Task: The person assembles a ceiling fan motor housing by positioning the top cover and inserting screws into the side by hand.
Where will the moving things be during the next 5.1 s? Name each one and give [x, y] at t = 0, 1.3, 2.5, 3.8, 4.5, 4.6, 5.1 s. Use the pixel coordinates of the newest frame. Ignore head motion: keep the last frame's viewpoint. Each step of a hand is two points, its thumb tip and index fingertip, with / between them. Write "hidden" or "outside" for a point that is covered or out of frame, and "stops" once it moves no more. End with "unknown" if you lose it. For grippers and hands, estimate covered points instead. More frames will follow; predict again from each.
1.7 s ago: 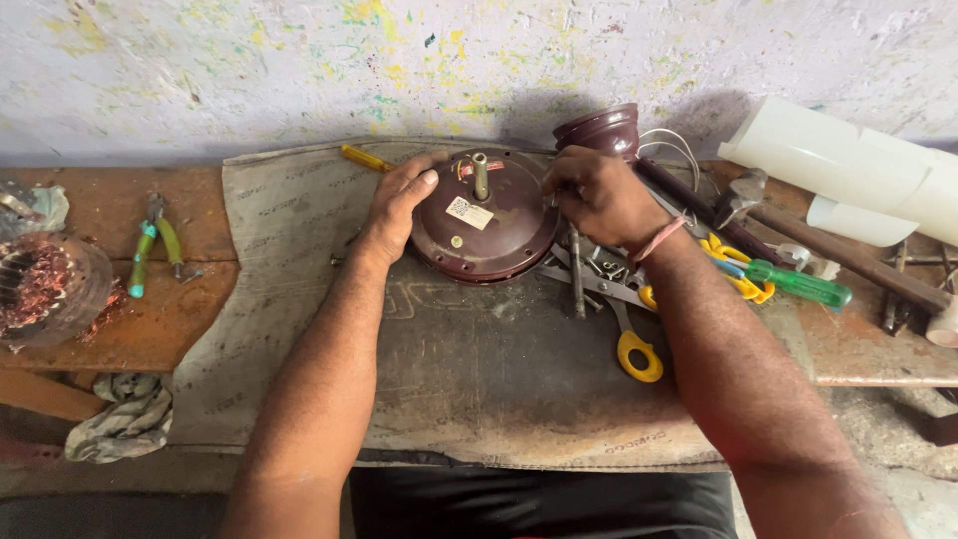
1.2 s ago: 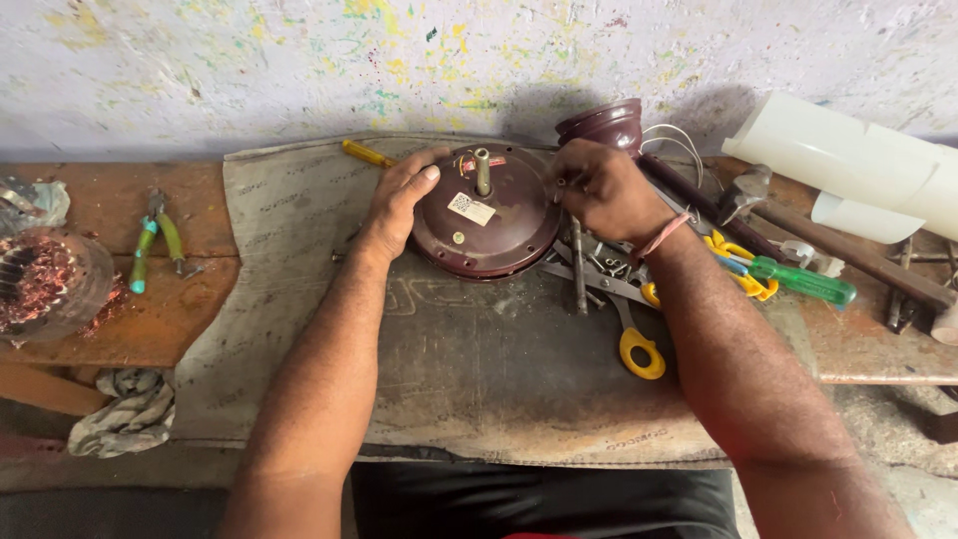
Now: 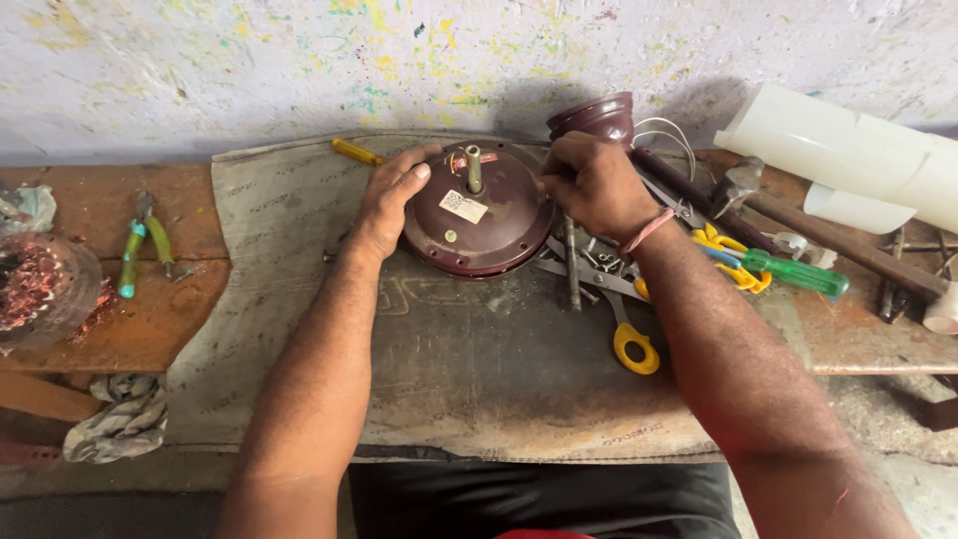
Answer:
left hand: [424, 171]/[439, 150] [426, 172]/[439, 149] [424, 174]/[439, 151] [561, 193]/[557, 152] [568, 191]/[540, 164] [583, 173]/[539, 166] [583, 175]/[561, 145]
right hand: [545, 187]/[552, 177] [546, 185]/[549, 164] [550, 186]/[548, 181] [569, 198]/[568, 167] [569, 203]/[561, 167] [568, 208]/[565, 178] [571, 213]/[559, 173]

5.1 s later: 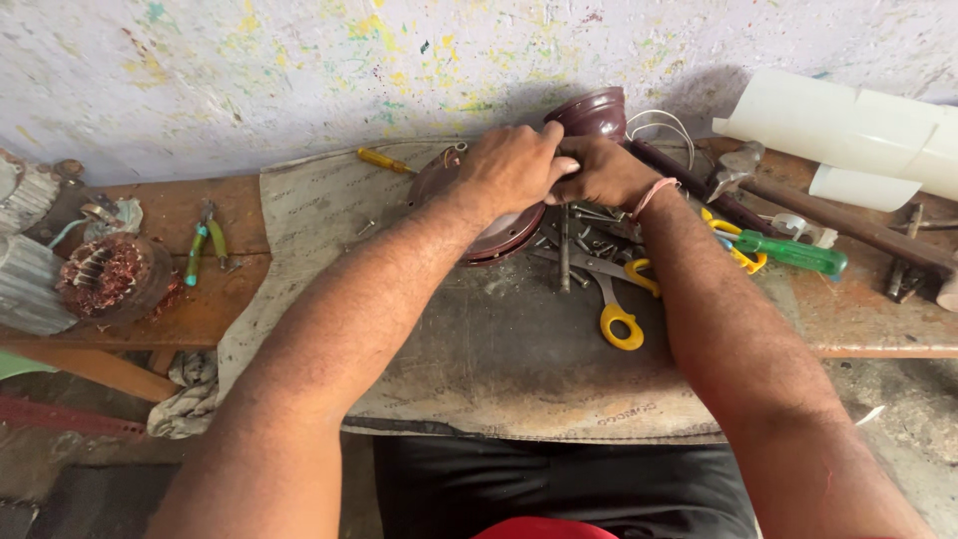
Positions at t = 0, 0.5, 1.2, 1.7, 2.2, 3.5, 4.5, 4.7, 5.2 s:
left hand: [564, 170]/[543, 144] [563, 167]/[542, 143] [551, 168]/[543, 152] [556, 165]/[545, 142] [558, 169]/[561, 126] [551, 184]/[555, 140] [550, 147]/[547, 123] [569, 150]/[558, 94] [488, 200]/[417, 170]
right hand: [551, 205]/[541, 169] [553, 205]/[539, 168] [557, 179]/[554, 166] [558, 182]/[551, 168] [555, 197]/[544, 162] [556, 202]/[546, 171] [547, 187]/[539, 159] [556, 178]/[553, 161] [535, 179]/[539, 157]

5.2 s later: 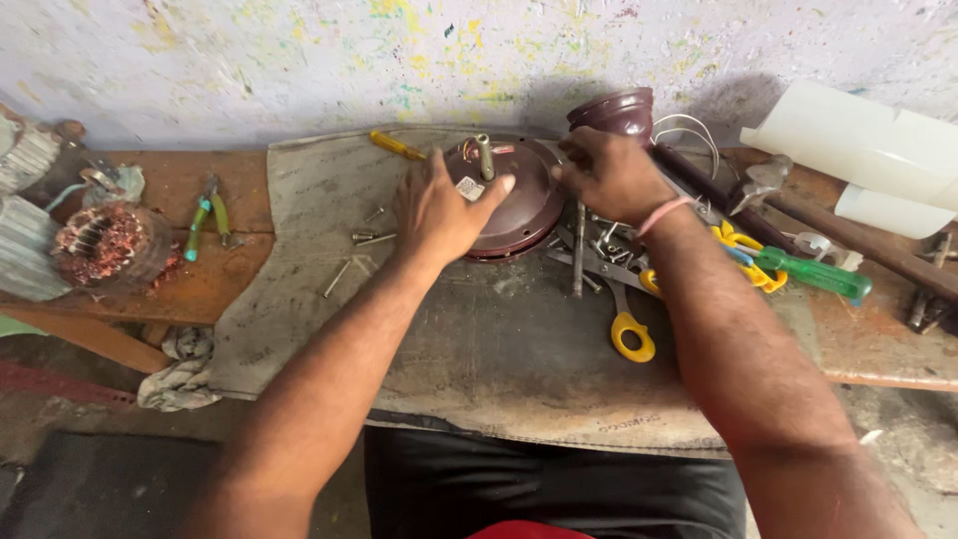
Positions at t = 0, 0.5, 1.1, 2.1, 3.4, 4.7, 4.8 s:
maroon round fan motor housing: [495, 198] [499, 200] [491, 201] [480, 198] stops
left hand: [507, 189]/[435, 152] [521, 176]/[486, 154] [505, 187]/[486, 136] [494, 210]/[491, 199] [495, 218]/[488, 203] [477, 192]/[475, 175] [486, 196]/[479, 178]
right hand: [558, 171]/[563, 148] [558, 156]/[571, 139] [557, 159]/[571, 156] [508, 199]/[512, 176] [518, 187]/[523, 183] [495, 192]/[508, 177] [503, 191]/[514, 175]

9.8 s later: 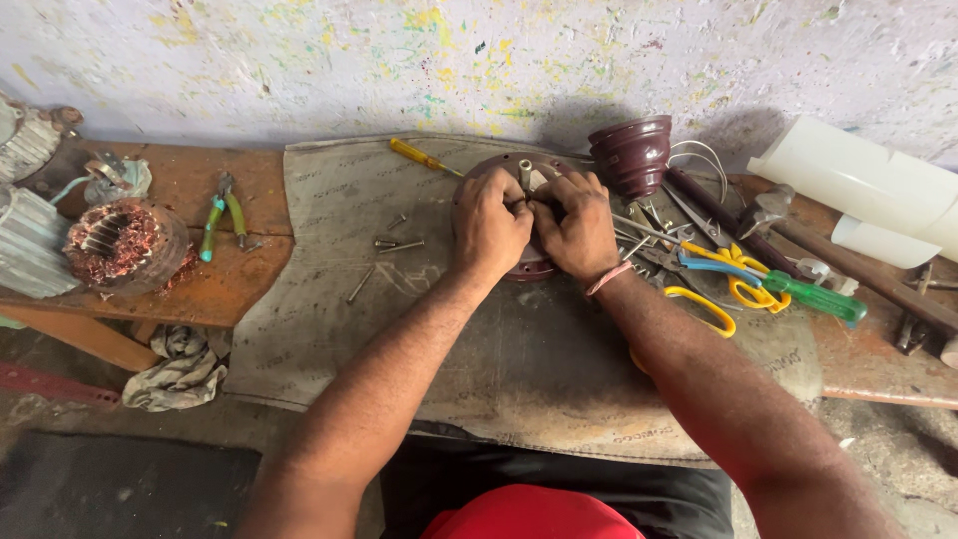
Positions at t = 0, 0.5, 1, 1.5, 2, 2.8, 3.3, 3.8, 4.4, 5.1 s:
left hand: [523, 204]/[515, 197] [525, 202]/[520, 194] [520, 207]/[515, 203] [522, 202]/[518, 200] [532, 198]/[524, 194] [531, 203]/[538, 149] [534, 197]/[534, 155] [531, 196]/[533, 166] [521, 200]/[520, 159] [527, 194]/[531, 169]

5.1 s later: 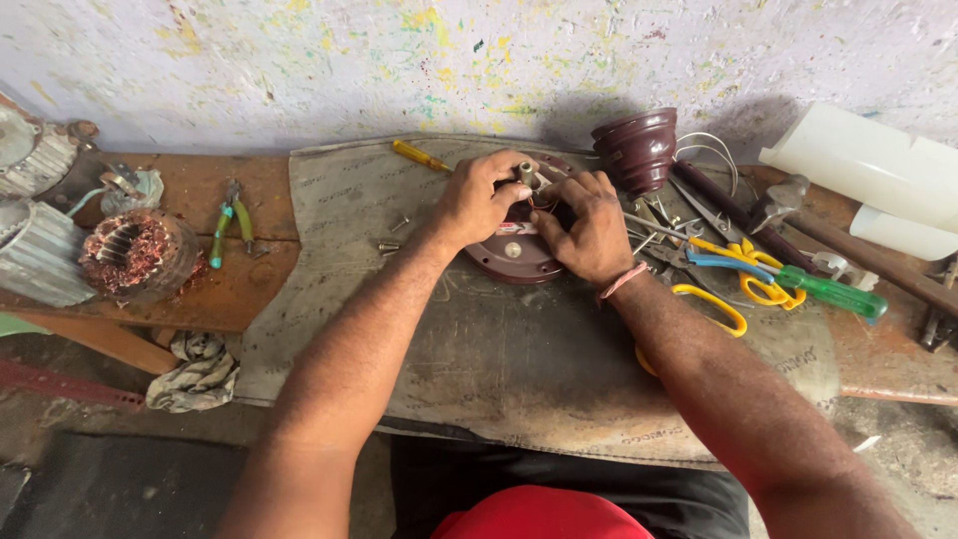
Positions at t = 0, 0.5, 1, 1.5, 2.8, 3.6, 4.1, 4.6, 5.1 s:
yellow-handled screwdriver: [427, 159] [427, 159] [427, 159] [427, 159] [427, 159] [427, 159] [427, 159] [424, 155] [457, 196]
left hand: [527, 190]/[530, 164] [528, 204]/[526, 166] [526, 192]/[526, 171] [535, 195]/[528, 174] [511, 196]/[512, 159] [486, 212]/[476, 185] [519, 212]/[518, 171] [450, 175]/[459, 170] [463, 142]/[451, 124]
right hand: [539, 219]/[546, 200] [542, 214]/[544, 190] [542, 209]/[543, 200] [543, 203]/[546, 197] [548, 208]/[542, 193] [546, 207]/[544, 199] [547, 207]/[549, 197] [562, 204]/[563, 180] [564, 179]/[579, 146]

